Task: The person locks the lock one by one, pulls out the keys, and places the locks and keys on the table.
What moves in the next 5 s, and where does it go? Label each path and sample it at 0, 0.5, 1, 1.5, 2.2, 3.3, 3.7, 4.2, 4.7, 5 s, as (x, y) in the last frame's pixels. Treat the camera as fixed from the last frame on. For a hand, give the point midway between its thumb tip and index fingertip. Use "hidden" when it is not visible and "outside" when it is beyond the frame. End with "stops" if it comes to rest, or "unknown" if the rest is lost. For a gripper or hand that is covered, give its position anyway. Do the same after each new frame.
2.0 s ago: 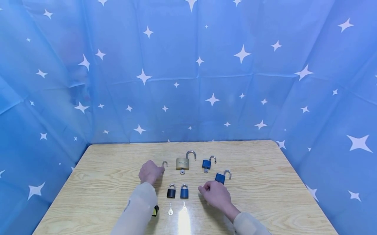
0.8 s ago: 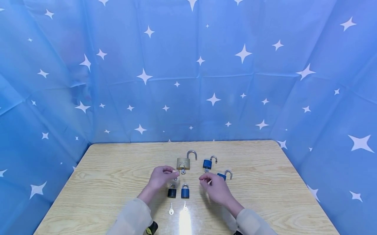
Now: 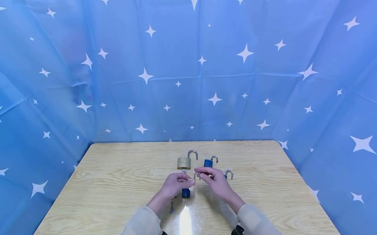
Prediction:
small silver key: (191, 189) (193, 191) (195, 192) (197, 192) (198, 192) (197, 193) (197, 195) (199, 194) hidden hidden
left hand: (197, 182) (200, 184) (202, 185) (202, 186) (203, 185) (203, 187) (202, 188) (204, 187) stops
right hand: (202, 172) (202, 176) (200, 176) (201, 177) (201, 178) (203, 181) (202, 184) (203, 181) (203, 177) (203, 177)

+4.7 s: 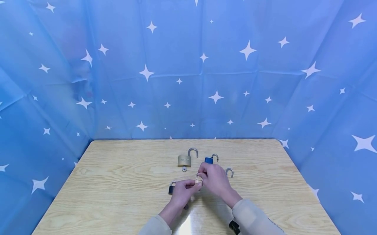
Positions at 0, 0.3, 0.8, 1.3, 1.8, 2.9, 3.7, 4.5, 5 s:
right hand: (204, 175) (204, 175) (204, 176) (203, 177) (205, 180) (203, 176) (203, 176) (205, 188) (203, 184)

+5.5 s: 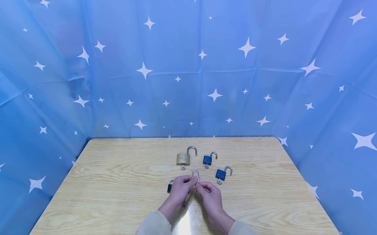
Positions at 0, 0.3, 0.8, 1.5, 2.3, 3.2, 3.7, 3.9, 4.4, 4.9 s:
small brass padlock: (196, 178) (197, 178) (198, 178) (194, 173) (196, 181) (198, 188) stops
small silver key: (197, 185) (197, 186) (198, 186) hidden (201, 196) (201, 200) stops
left hand: (203, 180) (203, 180) (203, 179) (199, 175) (201, 182) (199, 190) (198, 189) (196, 188) (186, 185) (182, 186)

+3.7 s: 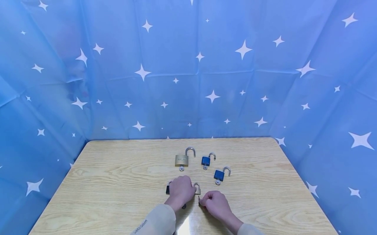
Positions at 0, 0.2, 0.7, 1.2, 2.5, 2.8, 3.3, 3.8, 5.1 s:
left hand: (196, 190) (195, 189) (184, 186) (181, 187) (178, 172) (180, 164) (186, 164) (186, 163) (180, 165)
right hand: (206, 204) (206, 205) (205, 204) (205, 203) (215, 192) (215, 189) (217, 187) (217, 187) (213, 184)

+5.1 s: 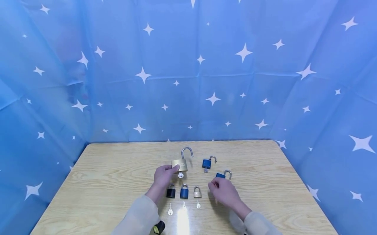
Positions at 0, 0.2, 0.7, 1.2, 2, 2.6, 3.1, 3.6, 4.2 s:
large brass padlock: (181, 163) (182, 167) (189, 175) (192, 177) (197, 179) stops
round-headed silver key: (181, 175) (182, 180) (187, 191) (191, 192) (196, 195) (197, 198) (197, 197) (200, 196) (200, 196)
left hand: (181, 167) (182, 171) (190, 180) (194, 182) (199, 184) (202, 188) (203, 185) (206, 185) (206, 183)
right hand: (214, 187) (213, 183) (211, 161) (209, 159) (201, 162) (197, 165) stops

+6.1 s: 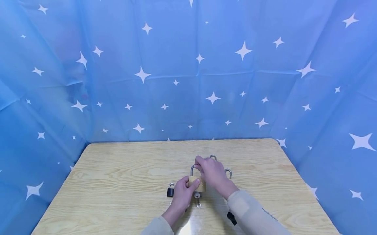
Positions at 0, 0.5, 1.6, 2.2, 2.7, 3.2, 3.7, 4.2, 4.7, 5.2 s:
large brass padlock: (197, 180) (197, 179) (197, 175) (198, 176) (197, 176) (197, 176) (196, 175) (194, 174) (198, 176) (205, 180)
round-headed silver key: (197, 195) (198, 194) (199, 189) (197, 191) (197, 191) (198, 191) (197, 190) (196, 195) (203, 198) (212, 198)
left hand: (204, 180) (203, 179) (201, 175) (202, 176) (203, 177) (202, 177) (201, 175) (199, 173) (203, 178) (208, 182)
right hand: (200, 167) (211, 170) (201, 190) (202, 190) (202, 190) (201, 191) (201, 195) (200, 201) (207, 204) (217, 205)

